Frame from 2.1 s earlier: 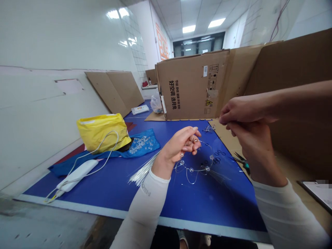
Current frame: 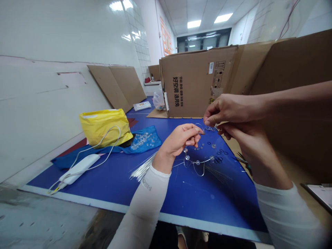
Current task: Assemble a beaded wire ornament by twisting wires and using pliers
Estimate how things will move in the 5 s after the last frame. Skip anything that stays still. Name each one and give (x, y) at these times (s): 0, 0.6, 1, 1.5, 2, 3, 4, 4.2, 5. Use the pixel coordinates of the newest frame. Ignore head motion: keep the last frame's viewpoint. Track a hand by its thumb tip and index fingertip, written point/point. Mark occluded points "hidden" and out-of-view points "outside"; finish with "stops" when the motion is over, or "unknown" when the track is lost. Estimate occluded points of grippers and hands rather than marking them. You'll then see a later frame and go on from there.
beaded wire ring ornament: (200, 148) (201, 150) (201, 150) (199, 154) (196, 157) (196, 159) (195, 160) (195, 160) (192, 161)
left hand: (201, 130)/(204, 134) (201, 132)/(204, 136) (200, 132)/(204, 136) (196, 139)/(201, 142) (192, 144)/(196, 147) (193, 146)/(196, 148) (193, 147)/(197, 150) stops

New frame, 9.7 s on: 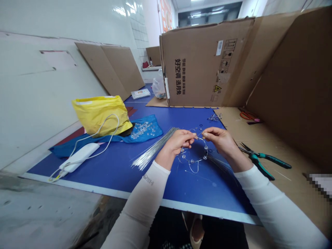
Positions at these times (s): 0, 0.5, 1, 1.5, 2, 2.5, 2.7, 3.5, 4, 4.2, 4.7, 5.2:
beaded wire ring ornament: (195, 149) (195, 149) (194, 150) (204, 134) (201, 135) (201, 135) (201, 135) (200, 133) stops
left hand: (197, 134)/(195, 139) (197, 134)/(195, 139) (199, 133)/(195, 138) (210, 112)/(205, 120) (210, 116)/(201, 121) (210, 112)/(205, 122) (209, 111)/(206, 123) (206, 111)/(204, 121) (206, 111)/(207, 118) (205, 112)/(206, 119) (206, 113)/(203, 120) (205, 113)/(202, 121)
right hand: (201, 134)/(203, 134) (201, 134)/(203, 134) (203, 133)/(204, 132) (215, 112)/(215, 113) (212, 114)/(213, 115) (214, 115)/(215, 115) (213, 115)/(214, 116) (212, 114)/(212, 115) stops

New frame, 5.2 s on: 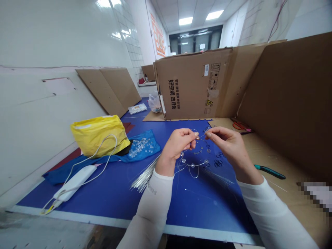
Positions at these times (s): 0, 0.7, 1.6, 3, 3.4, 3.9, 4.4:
green-handled needle-nose pliers: (259, 167) (259, 167) (251, 168) (245, 166) (235, 160) stops
right hand: (206, 134)/(205, 135) (208, 134)/(207, 136) (255, 174)/(255, 170) (245, 176)/(243, 158) (235, 168)/(239, 154) (234, 167)/(238, 153) (234, 165)/(237, 152)

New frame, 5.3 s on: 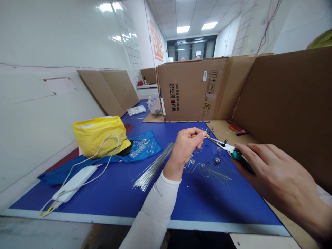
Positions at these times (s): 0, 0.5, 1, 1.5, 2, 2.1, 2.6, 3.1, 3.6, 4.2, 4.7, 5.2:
green-handled needle-nose pliers: (234, 152) (237, 152) (240, 152) (242, 152) (241, 152) (241, 152) (242, 152) (240, 153) (241, 151) (240, 151) (241, 152) (246, 153)

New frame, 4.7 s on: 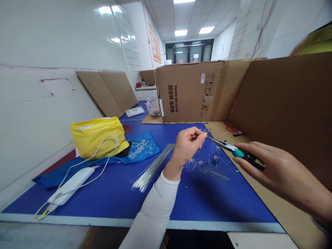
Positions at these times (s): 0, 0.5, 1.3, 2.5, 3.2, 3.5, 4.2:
beaded wire ring ornament: (203, 151) (202, 152) (203, 156) (205, 154) (211, 161) (212, 160) (213, 157)
green-handled needle-nose pliers: (237, 151) (242, 152) (251, 154) (251, 145) (233, 130) (232, 129) (223, 127)
left hand: (208, 133)/(203, 140) (206, 130)/(201, 139) (206, 131)/(204, 140) (208, 131)/(203, 140) (218, 137)/(212, 145) (218, 138)/(214, 144) (219, 141)/(220, 141)

